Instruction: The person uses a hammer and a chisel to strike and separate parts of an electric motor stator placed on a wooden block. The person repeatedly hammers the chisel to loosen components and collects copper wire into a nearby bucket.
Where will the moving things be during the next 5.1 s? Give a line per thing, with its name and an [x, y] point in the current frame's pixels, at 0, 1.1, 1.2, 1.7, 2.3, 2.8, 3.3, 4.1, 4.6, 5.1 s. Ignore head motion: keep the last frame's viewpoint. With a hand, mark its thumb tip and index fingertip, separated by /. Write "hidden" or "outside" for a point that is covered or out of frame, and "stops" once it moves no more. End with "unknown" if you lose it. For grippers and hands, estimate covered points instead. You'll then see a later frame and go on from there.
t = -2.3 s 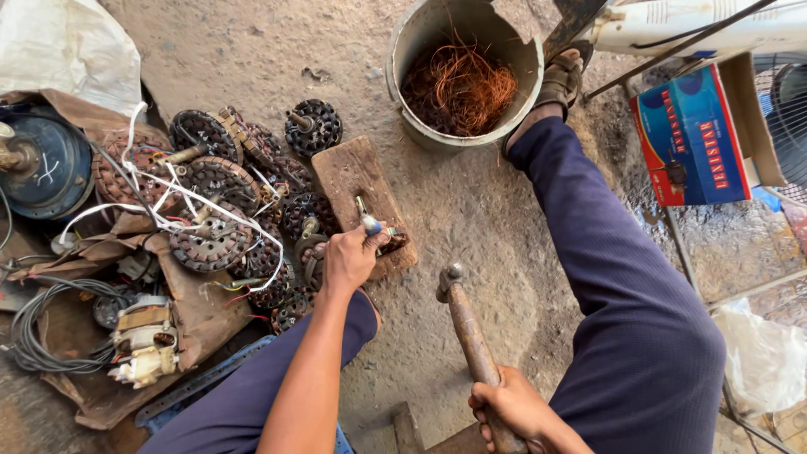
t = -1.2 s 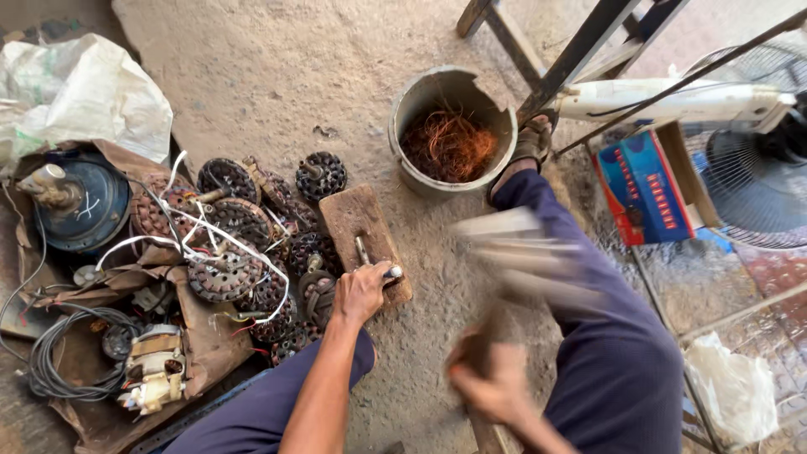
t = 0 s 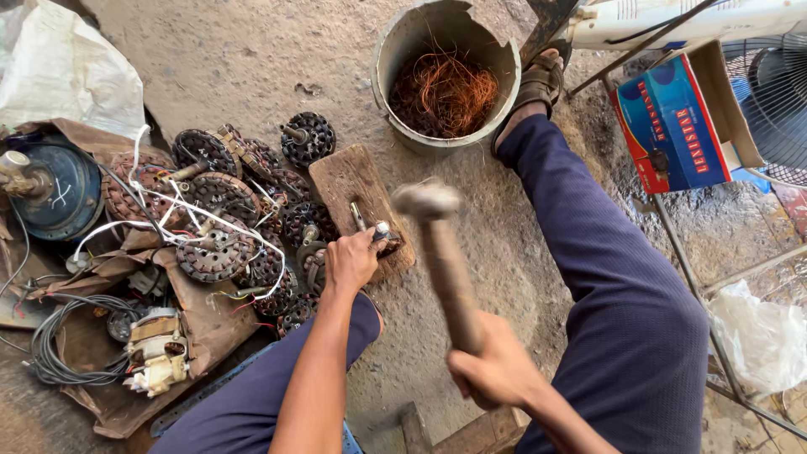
ball-peen hammer with wooden handle: [448, 277] [455, 316] [448, 326] [432, 308] [430, 312] [432, 309] [429, 308] [463, 291] [459, 323] [450, 334]
chisel with blue handle: [378, 235] [381, 223] [389, 226] [342, 243] [346, 221] [352, 229] [366, 232] [376, 236] [372, 222] [369, 221]
left hand: [383, 240]/[373, 228] [385, 227]/[373, 228] [398, 227]/[391, 214] [361, 267]/[335, 247] [352, 218]/[343, 211] [370, 220]/[363, 209] [380, 236]/[373, 228] [386, 233]/[383, 220] [381, 225]/[375, 227] [381, 227]/[376, 225]
right hand: [451, 359]/[453, 346] [453, 356]/[457, 349] [445, 359]/[451, 366] [428, 329]/[432, 335] [426, 330]/[430, 334] [429, 328]/[433, 332] [426, 327]/[430, 331] [467, 370]/[478, 364] [478, 366]/[477, 361] [453, 368]/[454, 375]

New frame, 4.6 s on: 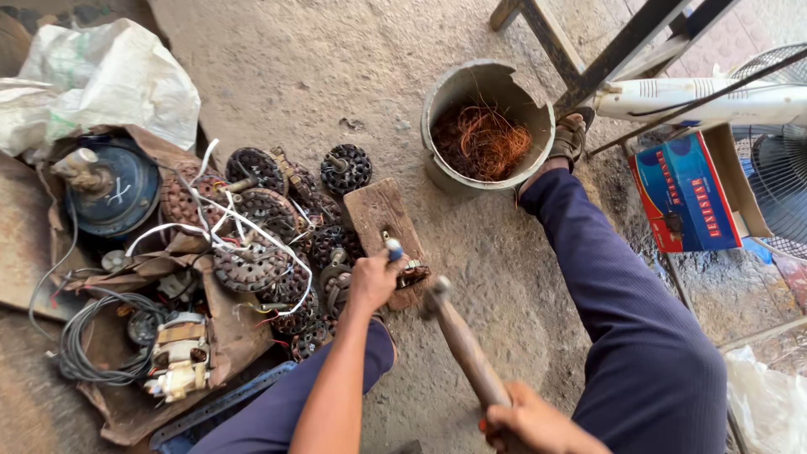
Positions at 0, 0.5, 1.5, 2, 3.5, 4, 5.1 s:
ball-peen hammer with wooden handle: [472, 361] [464, 371] [482, 313] [478, 300] [490, 319] [652, 276] [470, 332]
chisel with blue handle: [395, 253] [393, 253] [407, 262] [415, 260] [399, 267] [412, 268] [406, 272]
left hand: [404, 258]/[397, 258] [405, 259]/[399, 257] [409, 264]/[414, 248] [416, 263]/[415, 251] [411, 267]/[405, 259] [403, 270]/[413, 254] [406, 274]/[410, 260]
right hand: [489, 407]/[487, 402] [466, 406]/[465, 414] [480, 382]/[483, 364] [490, 371]/[496, 366] [494, 418]/[496, 400] [552, 399]/[560, 356] [470, 389]/[474, 391]

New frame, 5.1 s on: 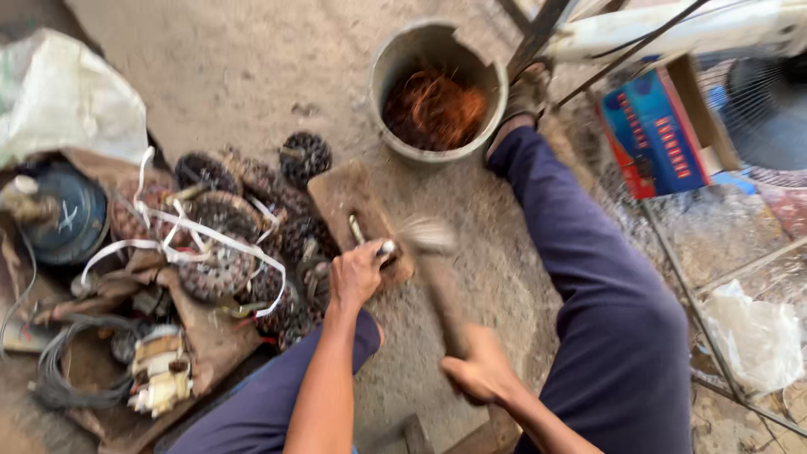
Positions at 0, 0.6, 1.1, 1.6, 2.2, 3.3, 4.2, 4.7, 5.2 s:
ball-peen hammer with wooden handle: [446, 305] [443, 340] [438, 324] [439, 326] [439, 322] [436, 324] [472, 289] [464, 377] [464, 345]
chisel with blue handle: [382, 252] [368, 236] [332, 246] [352, 235] [365, 241] [368, 239] [375, 242] [340, 228] [364, 246]
left hand: [382, 255]/[384, 241] [383, 238]/[363, 241] [364, 266]/[337, 252] [370, 252]/[352, 250] [381, 240]/[377, 232] [380, 245]/[376, 236] [382, 247]/[374, 237] [359, 232]/[358, 233] [374, 247]/[370, 242]
right hand: [452, 362]/[456, 362] [445, 372]/[454, 373] [435, 353]/[439, 358] [437, 354]/[440, 361] [438, 354]/[443, 356] [433, 357]/[437, 359] [443, 374]/[461, 356] [457, 409]/[457, 418] [452, 376]/[453, 376]

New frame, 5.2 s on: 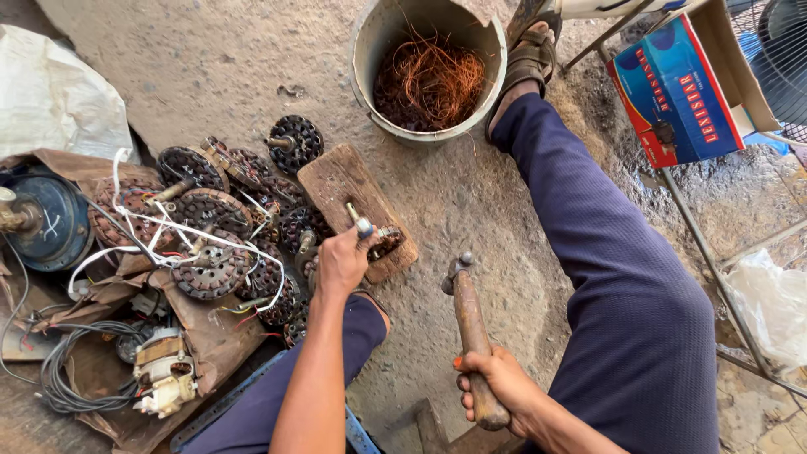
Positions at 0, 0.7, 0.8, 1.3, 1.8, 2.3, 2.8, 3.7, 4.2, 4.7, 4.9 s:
ball-peen hammer with wooden handle: [473, 330] [454, 284] [486, 251] [483, 299] [467, 316] [480, 305] [441, 292] [459, 284] [452, 306] [441, 295] [441, 297]
chisel with blue handle: [363, 232] [378, 228] [384, 225] [376, 222] [347, 216] [368, 228] [379, 233] [385, 231] [371, 219] [367, 218] [344, 219]
left hand: [373, 233]/[370, 227] [369, 234]/[379, 212] [370, 234]/[379, 211] [382, 221]/[370, 212] [369, 221]/[353, 239] [379, 233]/[373, 225] [378, 236]/[377, 220] [373, 240]/[384, 220] [381, 222]/[369, 221] [381, 220]/[378, 209] [352, 208]/[370, 216]
right hand: [460, 363]/[463, 363] [482, 353]/[481, 336] [515, 361]/[514, 331] [502, 343]/[499, 339] [478, 364]/[481, 366] [484, 363]/[485, 354] [460, 355]/[458, 345] [469, 356]/[469, 347] [451, 347]/[456, 351] [440, 324]/[447, 329] [442, 327]/[448, 330]

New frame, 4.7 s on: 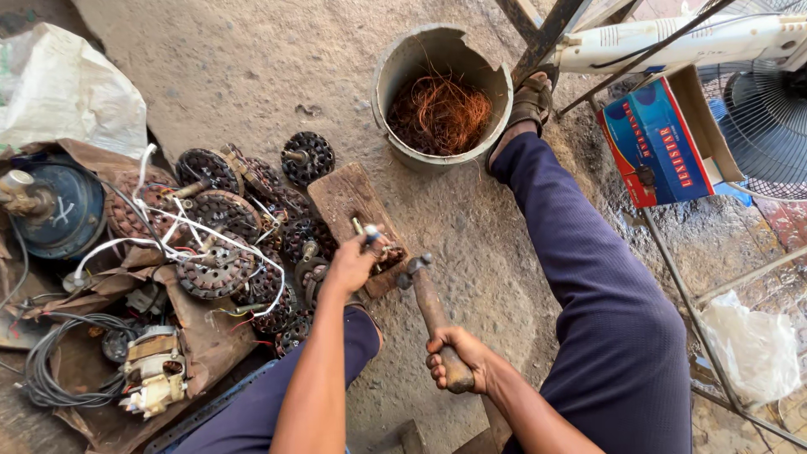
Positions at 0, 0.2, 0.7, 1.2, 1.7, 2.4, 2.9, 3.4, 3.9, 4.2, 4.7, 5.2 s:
chisel with blue handle: [368, 238] [348, 236] [335, 252] [355, 229] [368, 227] [358, 247] [374, 231] [370, 238] [356, 244] [359, 244] [362, 242] [364, 251]
left hand: [383, 241]/[379, 231] [357, 227]/[373, 236] [360, 279]/[339, 265] [366, 239]/[353, 235] [378, 238]/[362, 239] [367, 272]/[355, 260] [383, 237]/[376, 229] [382, 242]/[381, 232] [373, 249]/[368, 240] stops
right hand: [431, 346]/[438, 352] [432, 350]/[438, 353] [436, 352]/[441, 356] [434, 349]/[440, 355] [436, 349]/[440, 354] [436, 351]/[440, 355] [434, 353]/[438, 357] [425, 352]/[428, 358] [419, 349]/[423, 354] [419, 349]/[420, 356] [418, 351]/[423, 356] [425, 354]/[426, 361]

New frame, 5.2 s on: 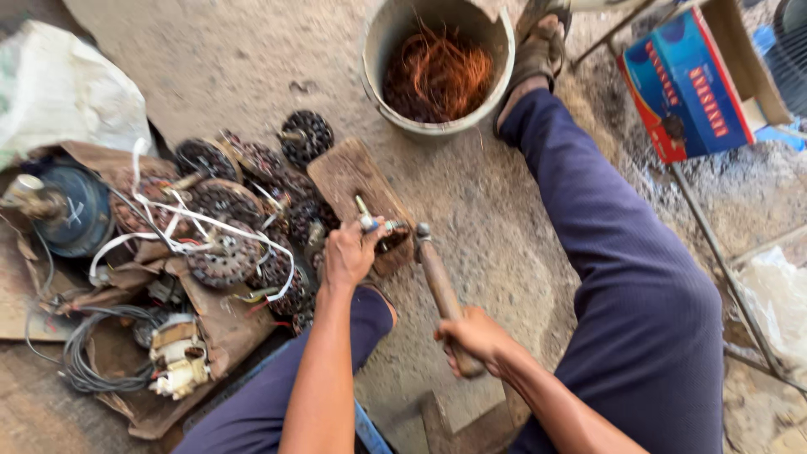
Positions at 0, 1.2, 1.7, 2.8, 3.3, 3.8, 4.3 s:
ball-peen hammer with wooden handle: [445, 298] [484, 316] [495, 283] [472, 301] [459, 293] [469, 297] [498, 258]
chisel with blue handle: [371, 227] [375, 216] [388, 224] [389, 222] [384, 229] [343, 210] [374, 217]
left hand: [384, 225]/[379, 214] [386, 223]/[380, 221] [391, 225]/[387, 210] [383, 225]/[386, 204] [391, 229]/[387, 216] [367, 210]/[362, 220] [388, 223]/[377, 224]
right hand: [439, 328]/[441, 335] [479, 342]/[478, 349] [491, 366]/[503, 357] [490, 354]/[493, 344] [472, 353]/[473, 345] [468, 341]/[472, 343] [524, 391]/[518, 363]

